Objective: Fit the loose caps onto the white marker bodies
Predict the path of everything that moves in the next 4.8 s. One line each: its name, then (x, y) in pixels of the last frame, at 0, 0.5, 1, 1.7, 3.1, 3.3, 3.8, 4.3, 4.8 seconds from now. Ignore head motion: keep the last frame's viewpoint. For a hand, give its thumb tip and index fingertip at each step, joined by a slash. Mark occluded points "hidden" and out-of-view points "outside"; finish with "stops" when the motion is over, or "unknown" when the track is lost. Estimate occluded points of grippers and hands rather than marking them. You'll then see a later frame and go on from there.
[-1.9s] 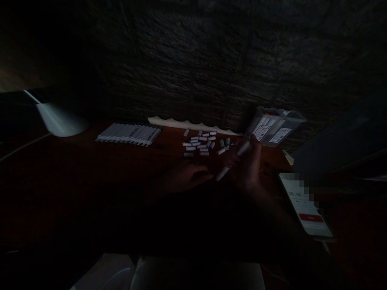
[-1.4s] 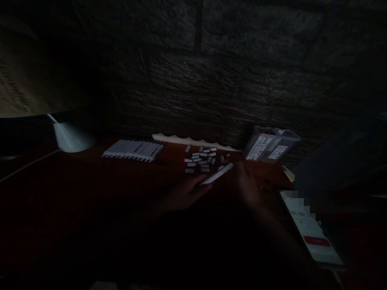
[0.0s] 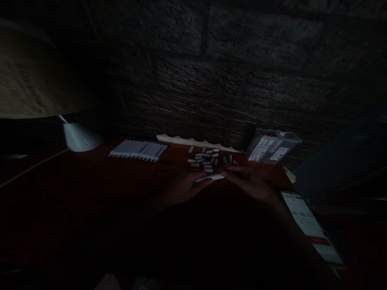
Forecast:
white marker with yellow end: (209, 178) (217, 191) (213, 177) (214, 170) (197, 179) (202, 183) (298, 112) hidden hidden
white cap with yellow end: (224, 173) (232, 191) (228, 175) (238, 161) (191, 154) (202, 160) (312, 106) hidden hidden
left hand: (212, 181)/(215, 178) (219, 195)/(222, 192) (213, 183)/(213, 179) (207, 176)/(208, 169) (193, 154)/(194, 151) (201, 163)/(204, 155) (200, 165)/(206, 159) (201, 168)/(208, 161) (202, 165)/(205, 162)
right hand: (223, 171)/(217, 172) (238, 157)/(227, 184) (231, 156)/(226, 170) (235, 161)/(236, 161) (202, 197)/(199, 189) (200, 193)/(197, 191) (282, 117)/(286, 113) (270, 113)/(267, 112) (221, 155)/(217, 156)

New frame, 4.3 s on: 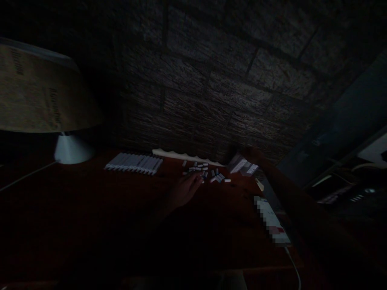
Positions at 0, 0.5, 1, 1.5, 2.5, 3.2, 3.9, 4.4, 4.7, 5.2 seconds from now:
white marker body: hidden hidden (156, 167) (181, 173) (207, 184) (224, 179) (227, 177) (223, 179) (220, 181) (232, 176)
left hand: (200, 180)/(204, 174) (199, 178)/(200, 175) (166, 172)/(163, 170) (177, 176)/(176, 175) (206, 184)/(204, 186) (197, 188)/(198, 186) (201, 185)/(201, 179) stops
right hand: (246, 140)/(244, 139) (213, 169)/(209, 170) (211, 177)/(209, 184) (211, 177)/(207, 182) (215, 174)/(209, 180) (227, 166)/(220, 175) (218, 176)/(215, 172) (213, 180)/(213, 175) (211, 182)/(210, 177) (219, 175)/(220, 172)

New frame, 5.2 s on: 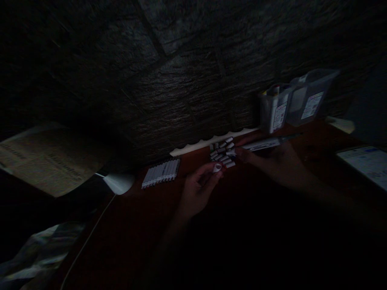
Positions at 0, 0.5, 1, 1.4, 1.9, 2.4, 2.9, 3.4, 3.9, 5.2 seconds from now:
white marker body: (261, 145) (242, 163) (268, 131) (270, 128) (243, 153) (238, 163) (249, 146) (254, 151) (257, 148) (267, 138)
white cap with reddish end: (217, 168) (216, 169) (219, 172) (217, 170) (210, 165) (207, 165) (203, 164) (209, 171) (216, 177) (220, 180)
left hand: (221, 173)/(221, 165) (221, 174)/(223, 167) (225, 177)/(224, 171) (226, 178)/(222, 169) (219, 170)/(214, 165) (219, 171)/(216, 163) (216, 166)/(216, 159) (223, 173)/(222, 167) (231, 184)/(227, 176) (228, 181)/(229, 174)
right hand: (236, 153)/(237, 147) (230, 172)/(224, 164) (246, 138)/(246, 141) (248, 135)/(249, 145) (234, 162)/(233, 166) (228, 175)/(225, 172) (243, 142)/(244, 151) (252, 149)/(246, 145) (260, 148)/(257, 144) (259, 132)/(259, 140)

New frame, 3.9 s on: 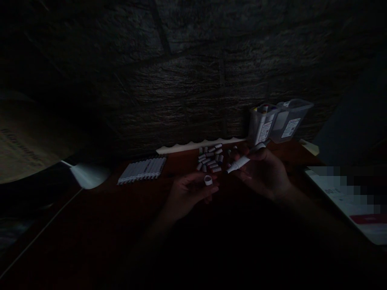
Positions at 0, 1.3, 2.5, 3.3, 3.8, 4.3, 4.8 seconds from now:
white marker body: (246, 159) (254, 152) (224, 143) (216, 172) (240, 156) (232, 161) (202, 147)
white cap with reddish end: (208, 180) (210, 184) (216, 174) stops
white marker cap: hidden hidden hidden (205, 167) (213, 173) (215, 171) (199, 164)
left hand: (218, 189)/(214, 182) (213, 187)/(215, 180) (203, 179)/(205, 180) (206, 171)/(213, 172) (209, 174)/(210, 167) (211, 177)/(211, 170) (199, 170)/(203, 160)
right hand: (248, 159)/(246, 155) (247, 145)/(246, 152) (219, 147)/(218, 148) (205, 182)/(209, 183) (233, 146)/(236, 162) (216, 165)/(221, 168) (236, 147)/(236, 142)

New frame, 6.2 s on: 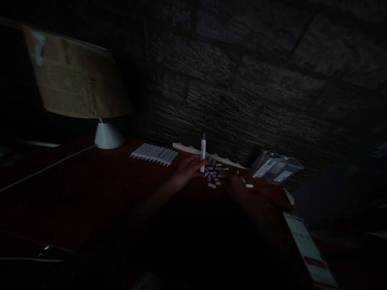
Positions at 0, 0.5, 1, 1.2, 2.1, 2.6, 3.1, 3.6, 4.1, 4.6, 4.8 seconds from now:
white marker body: (203, 153) (214, 166) (225, 173) (224, 175) (218, 179) (230, 198) (228, 193) (224, 181) (257, 165) (287, 149) (298, 143)
white marker cap: (203, 168) (204, 179) hidden hidden (209, 183) hidden hidden hidden hidden hidden hidden
white marker cap: hidden (221, 178) (248, 165) (246, 165) (233, 173) (240, 197) hidden hidden hidden hidden (308, 139)
left hand: (207, 161)/(207, 160) (215, 170)/(213, 175) (218, 179)/(215, 183) (218, 181)/(215, 183) (217, 183)/(217, 184) (227, 200)/(228, 199) (224, 189)/(220, 191) (204, 160)/(213, 160) (204, 164)/(209, 169) (214, 176)/(217, 179) (215, 176)/(218, 180)
right hand: (223, 180)/(218, 175) (221, 179)/(217, 175) (248, 165)/(246, 162) (246, 166)/(243, 162) (235, 173)/(236, 175) (249, 165)/(233, 185) (233, 172)/(227, 185) (222, 183)/(215, 183) unknown

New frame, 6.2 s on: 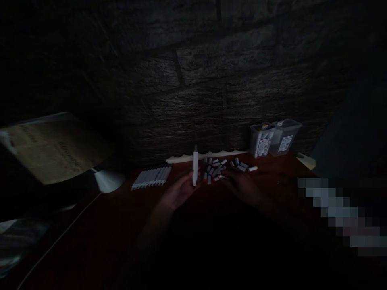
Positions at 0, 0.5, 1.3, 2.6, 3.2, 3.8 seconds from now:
white cap with reddish end: (218, 178) (214, 187) (219, 180) (210, 191) (210, 191) hidden
white marker body: (195, 167) (195, 170) (194, 170) (184, 169) (187, 169) (191, 170)
left hand: (195, 173)/(197, 170) (198, 174)/(197, 170) (197, 173)/(200, 169) (188, 168)/(190, 163) (190, 169)/(193, 164) (196, 171)/(197, 164)
right hand: (222, 180)/(219, 178) (215, 192)/(211, 186) (219, 186)/(217, 181) (200, 182)/(203, 179) unknown

